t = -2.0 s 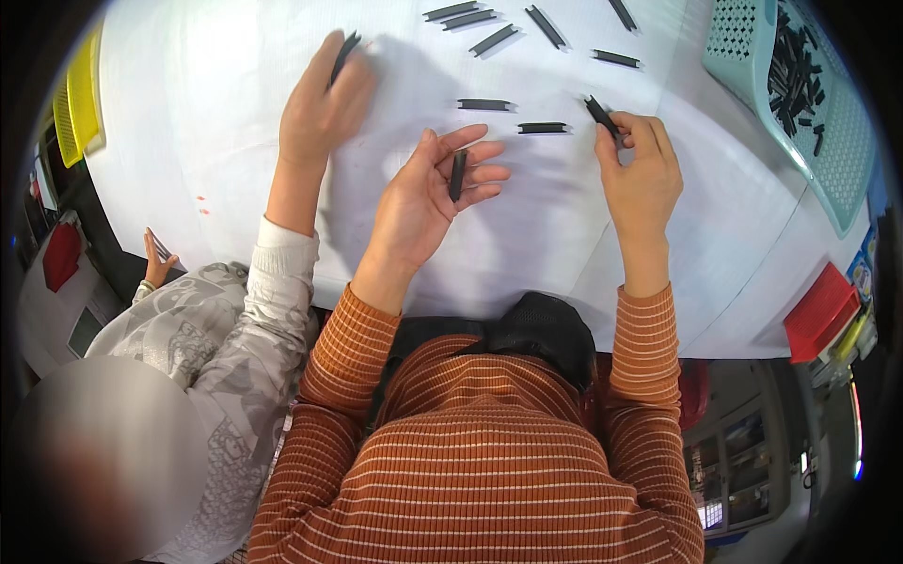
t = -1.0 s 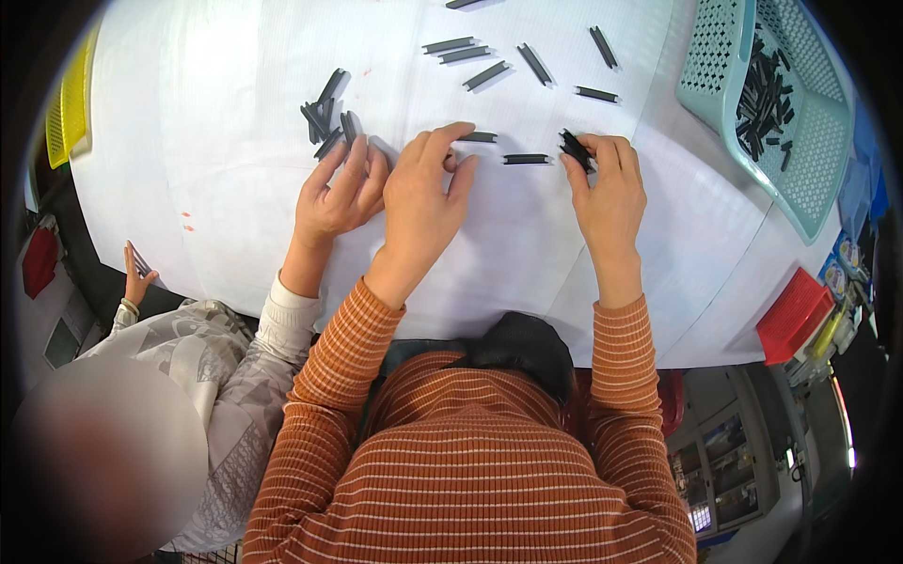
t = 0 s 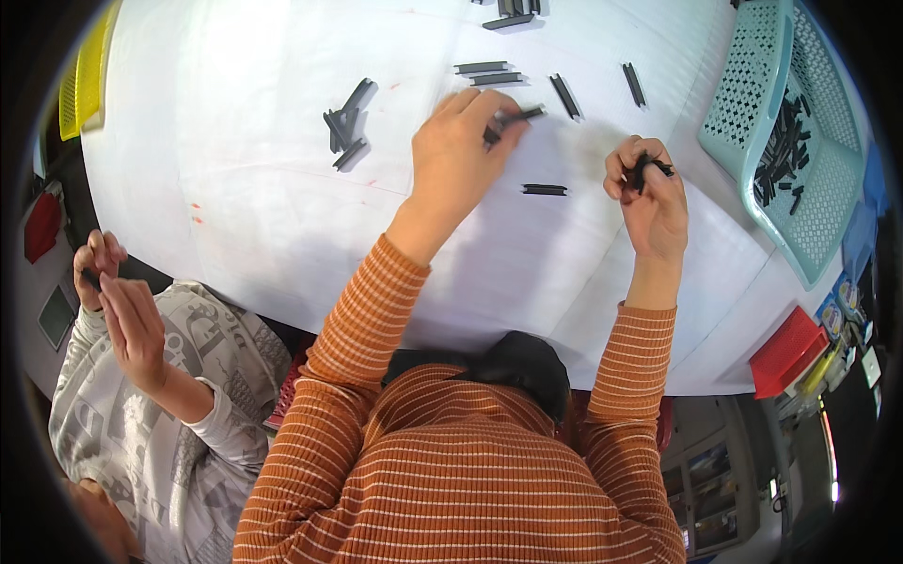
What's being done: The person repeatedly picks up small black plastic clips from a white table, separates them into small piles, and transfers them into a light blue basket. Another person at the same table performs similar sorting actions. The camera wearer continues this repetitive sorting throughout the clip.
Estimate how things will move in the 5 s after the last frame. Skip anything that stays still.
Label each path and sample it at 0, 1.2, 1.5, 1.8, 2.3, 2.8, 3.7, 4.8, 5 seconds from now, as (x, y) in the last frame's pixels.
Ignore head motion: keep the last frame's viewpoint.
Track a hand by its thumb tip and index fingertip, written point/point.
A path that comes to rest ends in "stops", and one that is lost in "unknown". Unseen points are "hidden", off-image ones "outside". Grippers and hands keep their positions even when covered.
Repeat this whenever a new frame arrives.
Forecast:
black plastic clip: (491, 134) (402, 159) (414, 112) hidden hidden hidden hidden hidden hidden
bunch of black plastic clips: (642, 171) (652, 165) (587, 218) (577, 237) (828, 255) hidden hidden hidden hidden
black plastic clip: (545, 189) (545, 189) (529, 211) (536, 208) hidden hidden hidden hidden hidden
black plastic clip: (634, 85) (665, 156) hidden hidden hidden hidden hidden hidden hidden
black plastic clip: (519, 116) (416, 117) hidden hidden hidden hidden hidden hidden hidden
black plastic clip: (495, 79) (495, 79) (482, 90) (471, 93) (792, 165) hidden hidden hidden hidden
black plastic clip: hidden hidden hidden hidden hidden hidden outside (492, 114) (492, 114)
left hand: (520, 125)/(509, 106) (369, 107)/(426, 101) (474, 105)/(456, 97) (481, 111)/(460, 91) (827, 207)/(821, 182) (805, 186)/(829, 175) (485, 169)/(504, 137) (495, 194)/(503, 205) (493, 195)/(501, 205)
right hand: (633, 161)/(626, 147) (663, 150)/(638, 139) (537, 218)/(549, 205) (552, 232)/(568, 222) (820, 213)/(815, 215) (817, 199)/(831, 196) outside (550, 127)/(528, 119) (543, 118)/(509, 100)

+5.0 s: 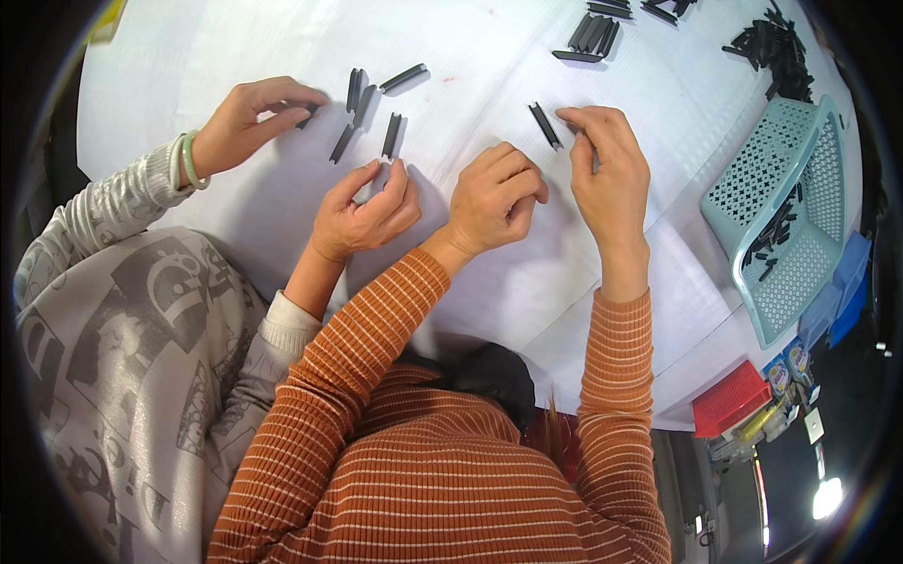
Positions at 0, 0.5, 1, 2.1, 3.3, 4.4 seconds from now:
black plastic clip: (577, 56) (577, 56) (573, 57) (577, 100) stops
black plastic clip: (610, 39) (610, 39) (610, 39) (627, 91) hidden hidden
right hand: (582, 140)/(564, 119) (578, 136)/(550, 107) (588, 76)/(593, 61) (621, 107)/(631, 102) (600, 57)/(612, 48) (583, 51)/(594, 46)

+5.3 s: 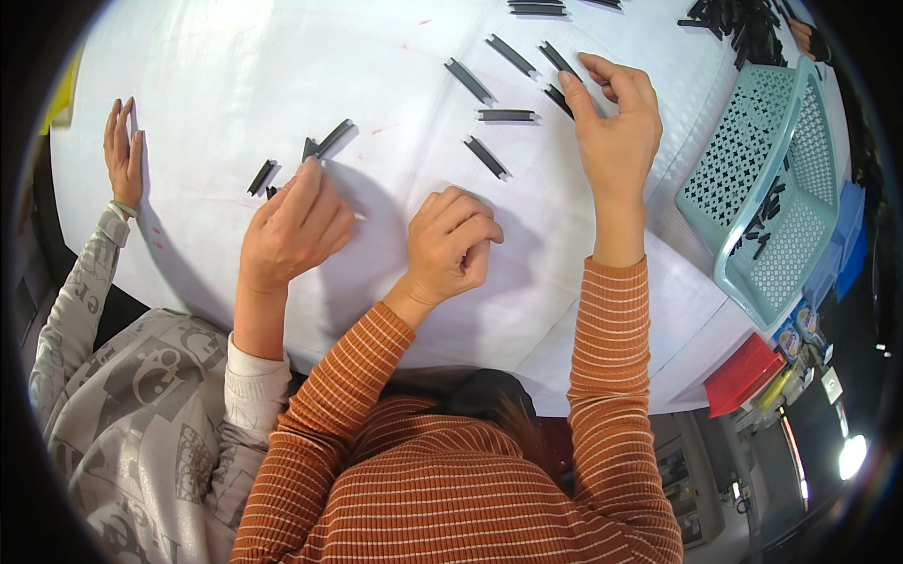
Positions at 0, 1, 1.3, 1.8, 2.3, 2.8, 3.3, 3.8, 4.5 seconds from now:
black plastic clip: (485, 158) (485, 158) (489, 164) (494, 175) hidden hidden hidden hidden hidden
black plastic clip: (468, 80) (468, 80) (472, 69) (462, 119) (459, 117) hidden hidden hidden hidden
black plastic clip: (512, 56) (512, 56) (484, 70) (470, 109) (465, 111) hidden hidden hidden hidden
left hand: (476, 232)/(490, 238) (475, 234)/(491, 239) (477, 233)/(493, 239) (478, 236)/(491, 243) (478, 229)/(491, 237) (481, 224)/(490, 234) (480, 178)/(490, 164) (682, 196)/(693, 186) outside
right hand: (573, 75)/(585, 62) (469, 133)/(523, 49) (432, 133)/(449, 67) (462, 177)/(493, 91) (452, 126)/(456, 97) (492, 120)/(472, 93) (787, 196)/(787, 169) (784, 239)/(800, 231) outside

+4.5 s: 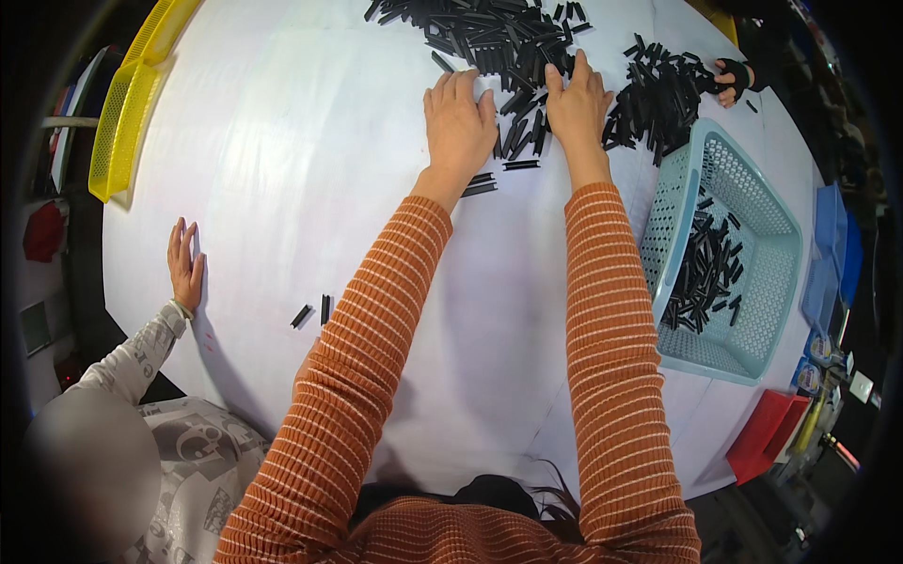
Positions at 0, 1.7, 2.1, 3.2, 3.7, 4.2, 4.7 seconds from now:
pile of black plastic clips: (519, 113) (517, 254) stops
black plastic clip: hidden (469, 294) (475, 295) (470, 303) (460, 325) (455, 341) (447, 352)
black plastic clip: hidden (505, 316) (505, 321) (497, 334) stops
black plastic clip: hidden (523, 302) (523, 302) (526, 300) (524, 296) (515, 310) (503, 303)
left hand: (488, 94)/(474, 72) (451, 317)/(464, 291) (462, 315)/(471, 289) (456, 310)/(470, 286) (452, 324)/(451, 316) (441, 342)/(449, 340) (417, 356)/(428, 351)
right hand: (543, 68)/(575, 51) (543, 272)/(547, 260) (510, 334)/(516, 330) (524, 329)/(531, 321) (522, 325)/(530, 317) (514, 334)/(519, 324) (489, 295)/(493, 294)

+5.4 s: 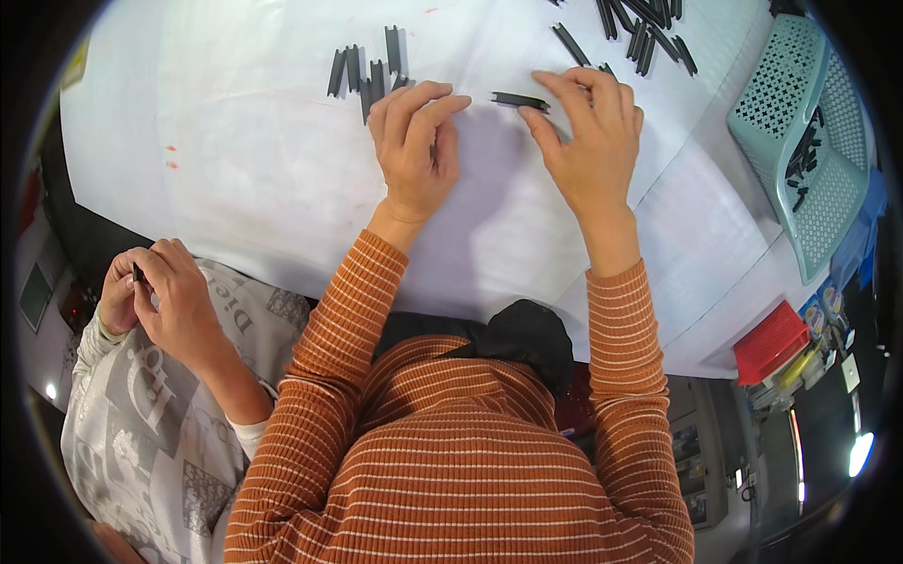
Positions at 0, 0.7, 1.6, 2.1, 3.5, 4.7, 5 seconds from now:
black plastic clip: (519, 102) (590, 179) (604, 203) (613, 165) hidden hidden hidden
black plastic clip: (570, 45) (570, 45) (570, 45) (570, 45) (570, 45) (550, 87) (542, 90)
left hand: (445, 114)/(465, 100) (583, 196)/(586, 175) (619, 256)/(609, 251) (642, 233)/(624, 205) outside (540, 101)/(549, 73) (534, 91)/(545, 56)
right hand: (540, 105)/(543, 86) (605, 197)/(605, 163) (658, 211)/(623, 208) (668, 240)/(663, 208) unknown

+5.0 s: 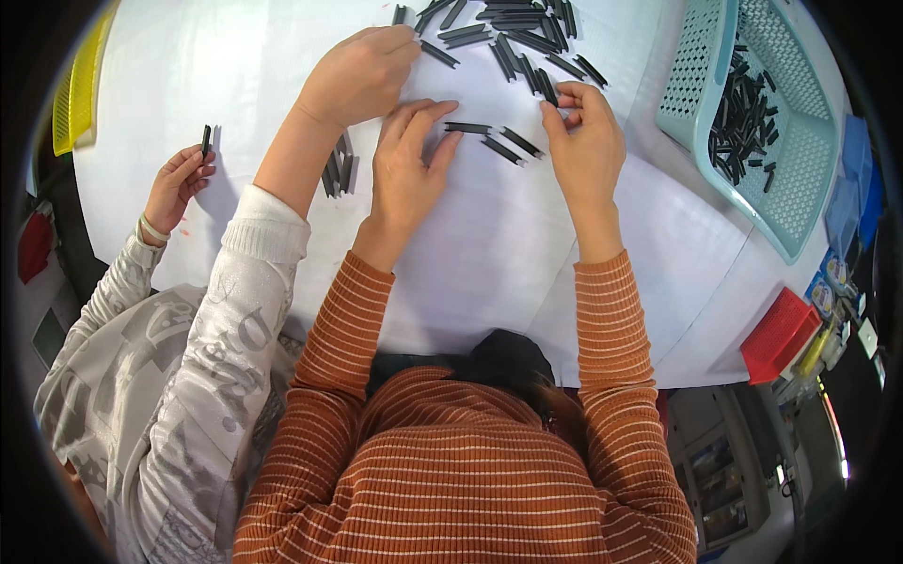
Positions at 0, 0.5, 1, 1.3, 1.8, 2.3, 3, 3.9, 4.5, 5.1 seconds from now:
black plastic clip: (521, 141) (521, 141) (521, 141) (521, 141) (521, 141) (521, 141) (501, 150) (502, 157) stops
black plastic clip: (547, 87) (550, 116) (537, 124) (537, 124) (537, 124) (537, 124) (537, 124) (518, 148) hidden hidden
black plastic clip: (439, 54) (439, 54) (438, 59) (428, 97) (419, 102) (415, 107) (402, 143) stops
left hand: (454, 135)/(453, 106) (423, 121)/(422, 100) (377, 89)/(368, 63) (409, 82)/(425, 66) (405, 89)/(421, 75) (414, 119)/(412, 87) (382, 147)/(391, 127) (392, 204)/(411, 188) (394, 225)/(409, 208) (393, 218)/(408, 202)
right hand: (542, 107)/(557, 97) (559, 128)/(566, 124) (450, 74)/(455, 62) (446, 102)/(446, 94) (471, 109)/(445, 89) (464, 65)/(459, 57) (523, 161)/(522, 151) (526, 155)/(534, 145) unknown

